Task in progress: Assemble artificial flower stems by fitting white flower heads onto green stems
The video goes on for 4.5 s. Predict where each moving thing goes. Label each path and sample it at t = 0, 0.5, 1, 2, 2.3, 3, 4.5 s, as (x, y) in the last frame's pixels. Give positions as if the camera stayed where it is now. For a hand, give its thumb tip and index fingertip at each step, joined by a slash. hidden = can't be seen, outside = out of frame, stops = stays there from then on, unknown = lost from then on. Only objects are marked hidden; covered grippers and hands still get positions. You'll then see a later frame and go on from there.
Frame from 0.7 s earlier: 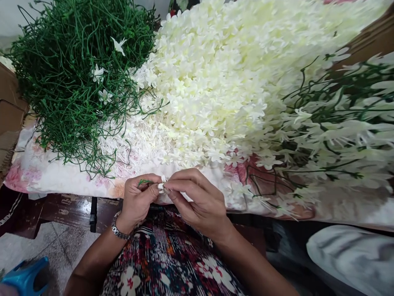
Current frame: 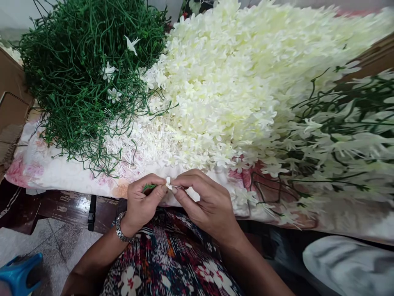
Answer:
white flower head: (169, 183) (179, 186) (173, 187) (171, 181) (170, 181) (167, 179) (167, 186)
right hand: (177, 191)/(172, 185) (186, 188)/(183, 188) (181, 192)/(179, 189) (175, 185)/(171, 184) (173, 185)/(169, 183) (171, 184)/(167, 182) (174, 189)/(171, 190)

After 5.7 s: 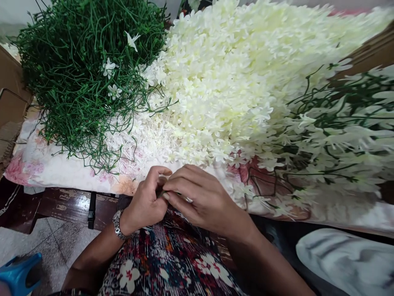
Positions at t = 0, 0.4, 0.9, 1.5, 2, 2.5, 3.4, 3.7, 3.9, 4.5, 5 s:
green plastic stem: (161, 189) (160, 187) (159, 184) (147, 193) (126, 191) (133, 187) (130, 188) (133, 187) (133, 186) (140, 190) (139, 190)
white flower head: (171, 185) (168, 190) (165, 196) (149, 211) (136, 207) (143, 201) (143, 200) (147, 199) (149, 196) (157, 203) (160, 208)
white flower head: hidden hidden (188, 158) (181, 173) (147, 182) (148, 182) (149, 176) (150, 175) (148, 174) (156, 175) (158, 184)
left hand: (167, 195)/(171, 176) (173, 200)/(177, 202) (158, 185)/(163, 191) (160, 192)/(159, 188) (142, 183)/(143, 185) (143, 180)/(144, 184) (141, 180)/(145, 178) (144, 179)/(147, 178) (145, 177)/(149, 177) (152, 182)/(157, 180) (153, 183)/(157, 181)
right hand: (171, 196)/(164, 192) (181, 198)/(178, 199) (190, 162)/(186, 158) (186, 173)/(185, 174) (173, 177)/(167, 174) (161, 161)/(161, 166) (171, 174)/(170, 174) (173, 174)/(171, 175) (172, 181)/(167, 181) (164, 177)/(159, 180) (164, 186)/(159, 186)

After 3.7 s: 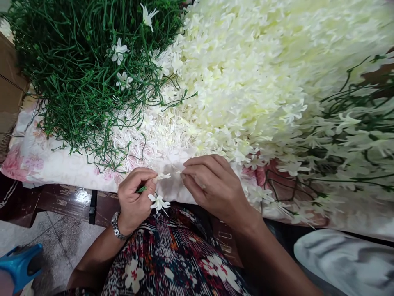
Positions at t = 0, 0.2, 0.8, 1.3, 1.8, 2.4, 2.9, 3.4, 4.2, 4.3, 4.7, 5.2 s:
green plastic stem: (142, 189) (143, 187) (151, 193) (149, 192) (147, 191) (153, 188) (175, 188) (179, 185) (181, 186) (178, 187) (177, 184) (177, 184)
white flower head: (159, 202) (161, 199) (170, 208) (174, 214) (174, 212) (173, 208) (185, 195) (188, 216) (171, 235) (167, 236) (163, 235) (161, 232)
white flower head: (162, 176) (159, 175) (169, 176) (172, 186) (172, 185) (175, 184) (203, 190) (209, 204) (200, 187) (200, 186) (187, 186) (183, 184)
left hand: (154, 180)/(158, 179) (155, 178)/(161, 178) (164, 184)/(170, 182) (165, 185)/(170, 183) (166, 185)/(171, 186) (169, 181)/(172, 183) (177, 190)/(182, 189) (184, 185)/(184, 172) (175, 186)/(179, 186) (174, 185)/(175, 185) (175, 182)/(174, 185) (177, 183)/(178, 185)
right hand: (187, 175)/(185, 176) (187, 183)/(182, 184) (178, 179)/(173, 182) (178, 189)/(173, 189) (171, 195)/(167, 179) (177, 189)/(173, 184) (204, 190)/(204, 192) (210, 201)/(205, 201) (202, 188)/(200, 188) (201, 188)/(200, 189) (193, 189)/(189, 187) (193, 187)/(185, 185)

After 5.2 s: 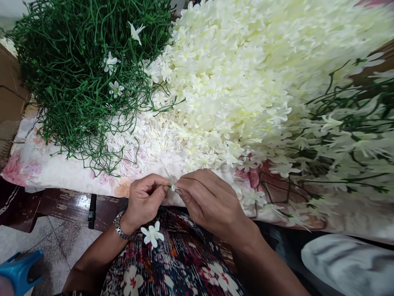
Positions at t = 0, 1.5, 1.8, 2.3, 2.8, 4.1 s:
green plastic stem: (168, 187) (168, 189) (170, 189) (168, 187) (168, 187) (191, 189)
white flower head: (152, 234) (148, 234) (151, 236) (150, 235) (158, 236) (209, 235)
white flower head: (174, 187) (174, 187) (175, 188) (172, 187) (174, 187) (204, 193)
left hand: (168, 186)/(169, 188) (167, 188)/(168, 192) (168, 190)/(171, 193) (167, 189)/(170, 192) (165, 190)/(168, 191) (171, 195)/(174, 178)
right hand: (182, 189)/(175, 188) (184, 194)/(175, 191) (183, 194)/(176, 192) (179, 192)/(172, 192) (183, 200)/(180, 191) (214, 199)/(208, 197)

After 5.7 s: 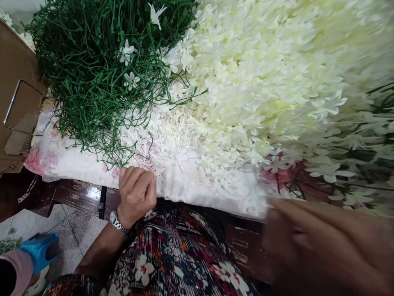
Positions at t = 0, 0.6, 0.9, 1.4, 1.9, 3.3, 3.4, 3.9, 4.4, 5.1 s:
green plastic stem: (152, 141) (152, 141) (152, 141) (154, 158) (171, 175) (193, 156) (192, 157) (186, 157) (178, 162) (183, 181)
white flower head: hidden hidden hidden hidden hidden (229, 188) (229, 190) (218, 188) (215, 197) (216, 183)
small white stamen: hidden (190, 181) (194, 179) (197, 177) (256, 179) hidden hidden hidden hidden hidden
left hand: (151, 177)/(154, 180) (171, 185)/(175, 185) (146, 159)/(144, 165) (146, 176)/(151, 172) (164, 180)/(171, 177) (228, 184)/(226, 184) (226, 187)/(227, 186) (211, 188)/(215, 187) (208, 198)/(217, 200) (170, 161)/(171, 164)
right hand: (263, 210)/(268, 200) (192, 186)/(191, 187) (198, 185)/(196, 185) (202, 183)/(198, 181) (261, 189)/(257, 182) (250, 197)/(238, 194) (247, 197)/(237, 197) (227, 204)/(232, 185) (218, 201)/(214, 195) (222, 190)/(221, 189)

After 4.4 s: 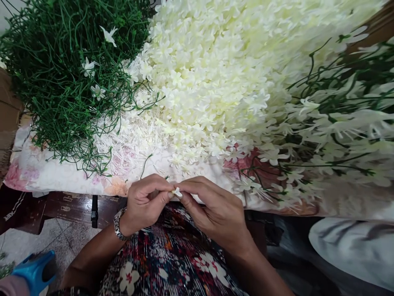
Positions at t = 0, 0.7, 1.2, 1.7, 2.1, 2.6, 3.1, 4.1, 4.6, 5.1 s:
green plastic stem: (145, 164) (158, 181) (162, 178) (164, 187) (165, 185) (164, 184) (161, 183) (160, 185) (157, 183) (159, 193)
white flower head: (177, 192) (181, 180) (175, 185) (172, 187) (170, 185) (170, 184) (167, 182) (164, 184) (161, 183) (148, 180)
left hand: (172, 194)/(177, 195) (144, 164)/(146, 167) (155, 180)/(164, 180) (161, 188)/(167, 189) (160, 186)/(167, 186) (161, 185)/(167, 188) (161, 184)/(164, 189) (158, 186)/(162, 186) (156, 183)/(159, 187) (146, 182)/(143, 179)
right hand: (181, 195)/(175, 190) (187, 185)/(183, 184) (180, 188)/(178, 187) (178, 191)/(174, 191) (177, 190)/(172, 190) (175, 186)/(171, 188) (171, 184)/(168, 186) (172, 190)/(165, 189) (166, 185)/(162, 186) (173, 198)/(165, 192)

